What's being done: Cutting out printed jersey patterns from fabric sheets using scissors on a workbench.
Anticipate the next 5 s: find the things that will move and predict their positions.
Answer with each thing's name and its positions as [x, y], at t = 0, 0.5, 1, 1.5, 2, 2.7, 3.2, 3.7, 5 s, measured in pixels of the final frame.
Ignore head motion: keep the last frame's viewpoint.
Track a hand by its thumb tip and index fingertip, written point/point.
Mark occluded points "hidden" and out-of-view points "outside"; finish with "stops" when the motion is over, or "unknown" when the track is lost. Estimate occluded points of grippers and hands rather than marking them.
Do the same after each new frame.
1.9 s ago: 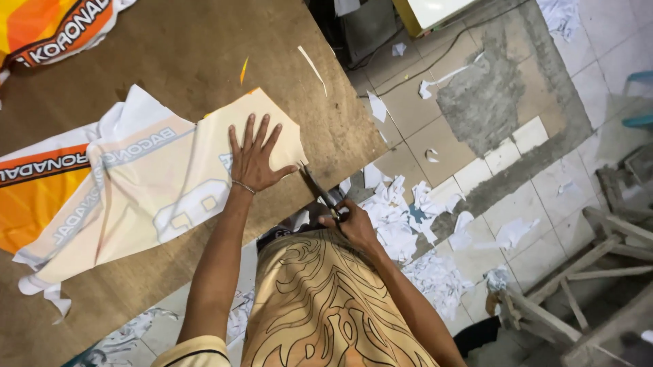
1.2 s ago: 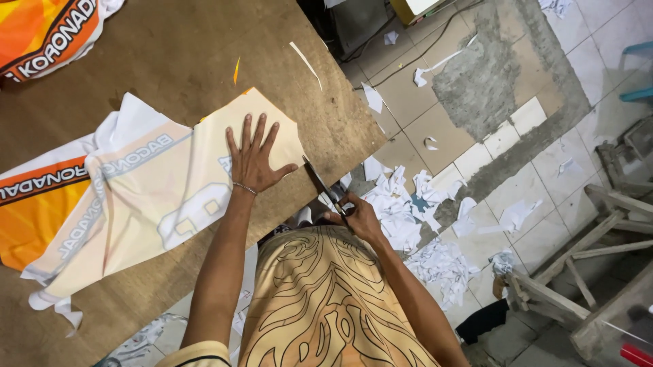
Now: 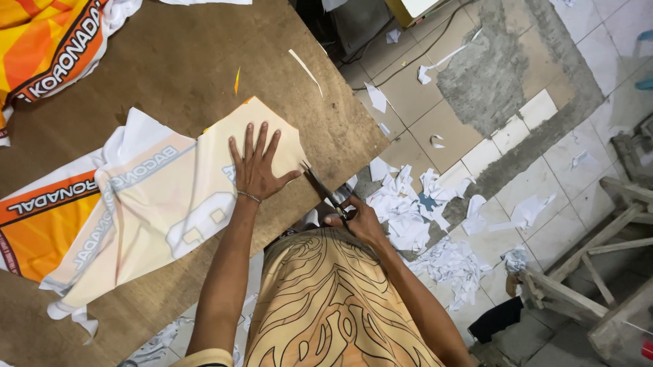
black-handled tailor's scissors: [330, 196] [329, 198] [328, 195] [326, 192] [319, 188] [313, 183] [304, 182] [297, 177] [329, 185]
left hand: [302, 176]/[279, 132] [302, 175]/[278, 131] [302, 175]/[278, 131] [302, 176]/[278, 131] [302, 177]/[277, 131] [287, 163]/[274, 130] [279, 163]/[274, 131] [276, 163]/[273, 130] [284, 163]/[274, 129]
right hand: [325, 221]/[341, 211] [330, 224]/[342, 213] [326, 218]/[341, 209] [322, 219]/[336, 211] [329, 217]/[327, 204] [299, 209]/[321, 205] [290, 207]/[311, 207] [278, 197]/[300, 202] [314, 186]/[313, 190]

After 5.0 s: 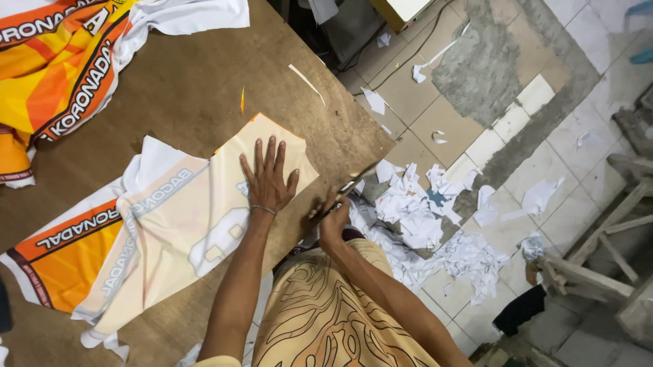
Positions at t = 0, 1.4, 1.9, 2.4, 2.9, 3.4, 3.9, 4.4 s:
black-handled tailor's scissors: [343, 190] [335, 158] [332, 157] [332, 156] [316, 147] [302, 137] [292, 132] [365, 94]
right hand: [328, 192]/[327, 196] [344, 178]/[344, 168] [344, 176]/[344, 168] [341, 175]/[346, 170] [331, 172]/[332, 161] [321, 162]/[317, 156] [311, 157]/[305, 146] [352, 119]/[366, 118]

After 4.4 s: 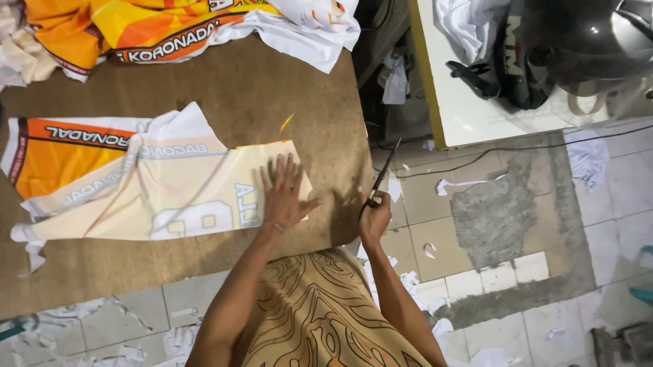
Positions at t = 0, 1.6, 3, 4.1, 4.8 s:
black-handled tailor's scissors: [381, 177] [348, 168] stops
orange jersey back panel, REVILLA 19: [165, 188] [88, 117] [155, 159] [161, 164] [149, 163]
right hand: [360, 189]/[373, 195] [370, 128]/[365, 118] [275, 243]/[289, 218] [304, 211]/[309, 195] [193, 208]/[191, 200]

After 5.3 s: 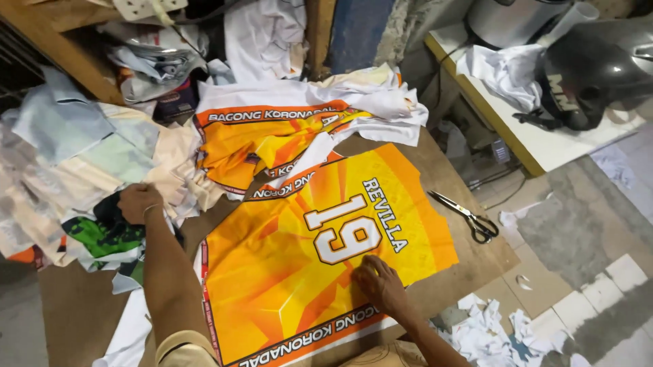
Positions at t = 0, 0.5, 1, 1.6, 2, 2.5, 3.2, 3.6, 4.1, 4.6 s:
orange jersey front panel, TEAM LAKAY 15: [163, 178] [125, 172] [256, 280] [342, 254] [324, 250] [323, 250] [319, 243] [322, 242] [309, 275] [319, 263]
left hand: [151, 184]/[146, 186] [82, 190]/[126, 193] [285, 216]/[295, 198] [297, 247]/[303, 239] [279, 274]/[276, 259] [298, 213]/[300, 206] [358, 210]/[357, 208] [354, 209]/[355, 207] [192, 237]/[194, 221] [393, 215]/[391, 210]
right hand: [358, 280]/[355, 268] [357, 282]/[355, 269] [338, 269]/[342, 242] [434, 212]/[432, 216] [471, 208]/[456, 218] [460, 217]/[452, 222] [442, 230]/[434, 233] [436, 233]/[430, 231] [447, 238]/[440, 243] [436, 249]/[431, 257]

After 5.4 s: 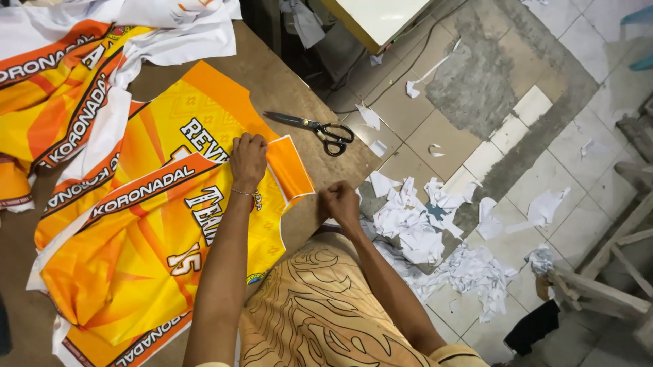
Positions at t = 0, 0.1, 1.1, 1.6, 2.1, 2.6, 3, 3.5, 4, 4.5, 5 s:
orange jersey front panel, TEAM LAKAY 15: [163, 234] [163, 235] [164, 241] [143, 204] [100, 174] [145, 191] [147, 204] stops
left hand: [265, 145]/[263, 147] [266, 146]/[263, 148] [270, 144]/[270, 143] [46, 236]/[50, 213] [54, 337]/[15, 295] [196, 238]/[163, 229] [195, 264]/[150, 252] [299, 187]/[287, 156] stops
right hand: [319, 191]/[328, 191] [326, 188]/[332, 189] [309, 167]/[315, 141] [290, 86]/[290, 87] [290, 124]/[292, 119] [307, 171]/[311, 161] [313, 185]/[315, 177] [332, 181]/[332, 175] stops

